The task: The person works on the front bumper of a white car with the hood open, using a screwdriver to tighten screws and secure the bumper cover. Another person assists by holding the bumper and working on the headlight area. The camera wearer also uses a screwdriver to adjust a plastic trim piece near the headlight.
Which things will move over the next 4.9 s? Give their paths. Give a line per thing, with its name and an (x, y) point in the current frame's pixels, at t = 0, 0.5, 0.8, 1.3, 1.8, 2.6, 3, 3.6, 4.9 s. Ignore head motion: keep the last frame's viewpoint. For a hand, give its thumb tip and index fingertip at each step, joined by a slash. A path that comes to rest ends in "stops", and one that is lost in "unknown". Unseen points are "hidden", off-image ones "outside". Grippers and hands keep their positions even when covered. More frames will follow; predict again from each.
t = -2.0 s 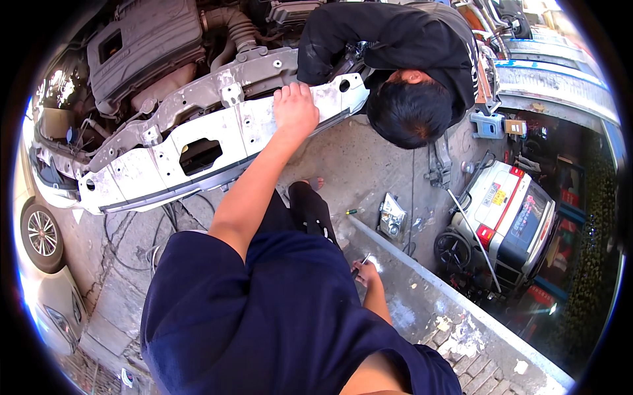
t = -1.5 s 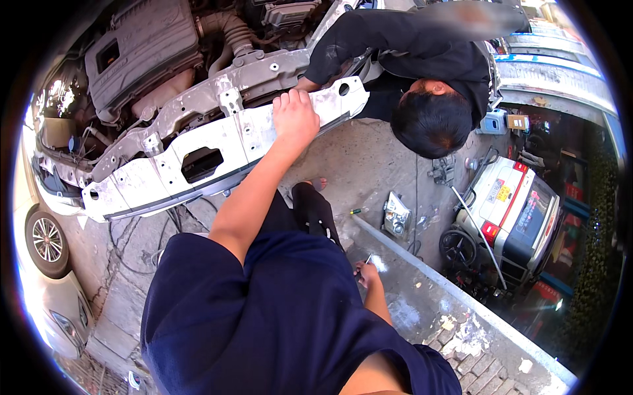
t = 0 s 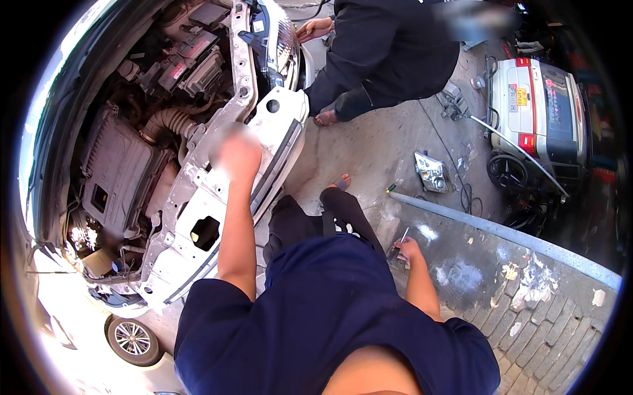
black-handled screwdriver: (398, 246) (392, 257) (402, 249) (401, 247) (398, 251) (391, 246) (393, 228) (410, 216) (439, 178)
white front bumper cover: (229, 202) (226, 204) (224, 208) (223, 206) (227, 205) (247, 202) (235, 202) (237, 189) (235, 177)
left hand: (254, 141)/(238, 137) (252, 148)/(241, 139) (254, 147)/(240, 138) (257, 146)/(241, 141) (261, 149)/(242, 144) (251, 147)/(232, 142) (235, 142)/(217, 140) (224, 143)/(205, 144) (210, 141)/(199, 155)
right hand: (395, 243)/(396, 243) (388, 255)/(388, 256) (399, 245)/(398, 244) (397, 246)/(397, 245) (394, 248)/(394, 248) (386, 244)/(387, 243) (390, 224)/(390, 223) (408, 212)/(408, 212) (434, 179)/(434, 181)

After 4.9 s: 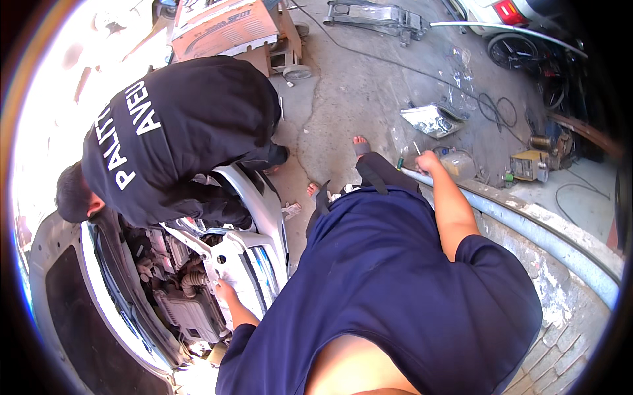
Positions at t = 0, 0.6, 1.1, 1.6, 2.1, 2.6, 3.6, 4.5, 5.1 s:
black-handled screwdriver: (420, 156) (424, 165) (373, 169) (343, 150) (321, 131) (341, 138) (414, 89) outside outside
white front bumper cover: (249, 281) (249, 281) (240, 279) (230, 271) (218, 256) (210, 246) (261, 236) (261, 236) hidden
left hand: (217, 279)/(220, 283) (217, 277)/(221, 281) (217, 288)/(213, 290) (195, 299)/(197, 297) (192, 278)/(191, 278) (181, 236)/(178, 238) (247, 215)/(245, 218) (331, 41)/(333, 48) outside
right hand: (415, 162)/(416, 163) (420, 167)/(421, 172) (368, 171)/(366, 174) (339, 149)/(338, 152) (319, 133)/(318, 132) (339, 138)/(337, 139) (404, 86)/(406, 94) outside outside

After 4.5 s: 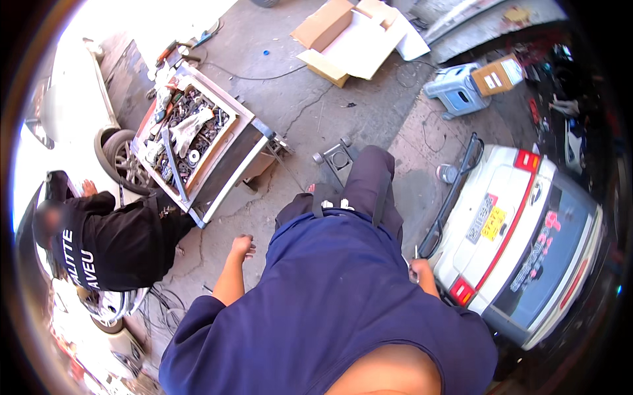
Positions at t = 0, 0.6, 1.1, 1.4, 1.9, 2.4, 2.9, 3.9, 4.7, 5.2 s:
black-handled screwdriver: (416, 261) (392, 42) (298, 9) (325, 20) (301, 5) (221, 24) (363, 113) (342, 297) (182, 358) (136, 341)
small metal screw: hidden hidden (227, 80) (227, 80) (225, 85) (228, 43) (387, 138) hidden hidden hidden
left hand: (249, 236)/(249, 238) (328, 218)/(326, 229) (245, 73)/(248, 76) (234, 85)/(229, 86) (231, 88)/(229, 89) (236, 49)/(233, 48) (388, 150)/(383, 141) (355, 309)/(362, 306) (183, 366)/(179, 363) (130, 344)/(129, 340)
right hand: (409, 262)/(408, 265) (387, 46)/(391, 51) (293, 14)/(297, 16) (321, 24)/(324, 26) (299, 11)/(301, 11) (227, 22)/(223, 27) (363, 104)/(360, 116) (341, 298)/(330, 302) (182, 356)/(178, 353) (140, 344)/(138, 338)

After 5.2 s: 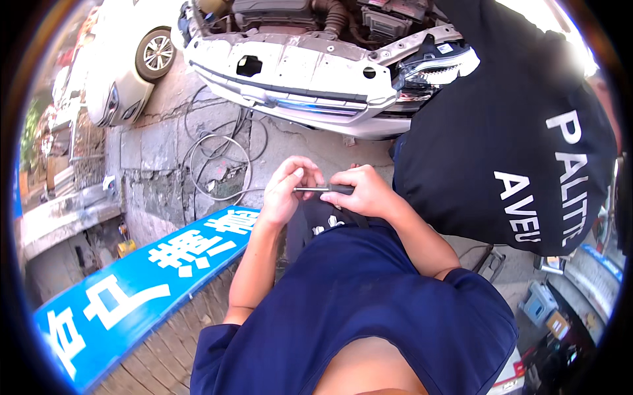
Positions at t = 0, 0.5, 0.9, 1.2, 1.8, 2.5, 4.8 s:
black-handled screwdriver: (328, 189) (337, 118) (318, 90) (310, 78) (299, 72) (263, 116) (261, 125)
left hand: (300, 170)/(312, 167) (342, 82)/(351, 94) (319, 62)/(327, 73) (304, 51)/(312, 58) (275, 42)/(286, 49) (266, 92)/(266, 104) (252, 97)/(262, 111)
right hand: (326, 203)/(333, 190) (328, 127)/(336, 127) (307, 91)/(321, 93) (305, 81)/(314, 81) (297, 77)/(300, 77) (257, 117)/(265, 119) (253, 133)/(267, 130)

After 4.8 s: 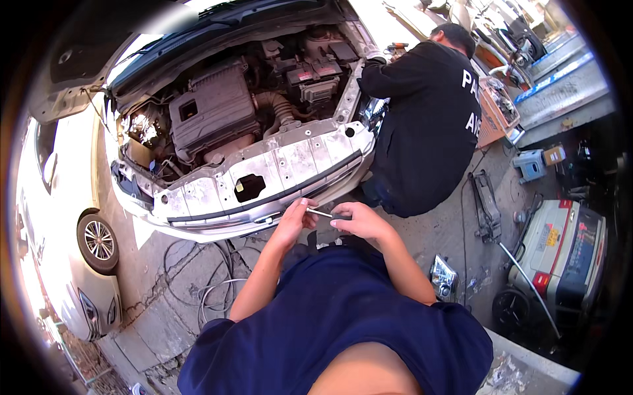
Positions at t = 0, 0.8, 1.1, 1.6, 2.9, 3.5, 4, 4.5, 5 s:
black-handled screwdriver: (330, 215) (271, 217) (270, 233) (266, 243) (271, 238) (262, 225) (321, 222) (390, 192) (397, 179)
left hand: (305, 200)/(318, 206) (243, 216)/(251, 220) (246, 232)/(252, 236) (242, 243)/(248, 246) (249, 233)/(254, 238) (239, 220)/(244, 226) (308, 203)/(306, 210) (385, 181)/(381, 188) (387, 172)/(387, 177)
right hand: (334, 224)/(334, 217) (312, 281)/(308, 270) (287, 325)/(279, 319) (243, 310)/(238, 306) (257, 311)/(246, 305) (313, 226)/(299, 221) (323, 238)/(330, 217) (391, 202)/(387, 196) (402, 187)/(398, 181)

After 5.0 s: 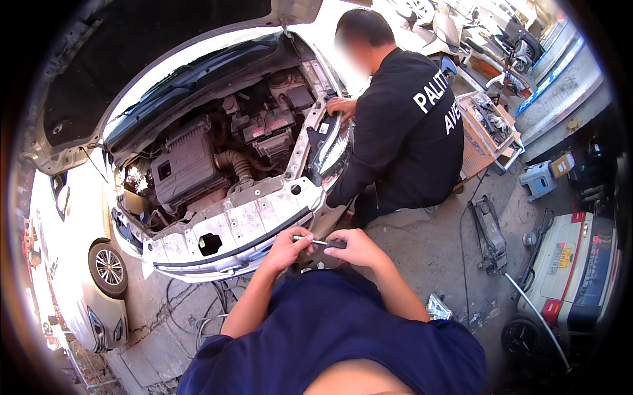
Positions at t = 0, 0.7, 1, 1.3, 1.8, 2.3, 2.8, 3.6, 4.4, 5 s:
black-handled screwdriver: (325, 243) (296, 222) (326, 124) (341, 91) (336, 85) (339, 85) stops
left hand: (312, 237)/(314, 241) (271, 209)/(284, 213) (286, 160)/(287, 156) (262, 204)/(260, 199) (254, 204)/(250, 198) stops
right hand: (328, 252)/(331, 243) (300, 228)/(299, 222) (324, 128)/(330, 122) (341, 91)/(344, 87) (338, 83)/(339, 80) (343, 84)/(341, 80) (344, 85)/(344, 75) (341, 83)/(342, 77) (344, 81)/(349, 79) (340, 80)/(347, 78)

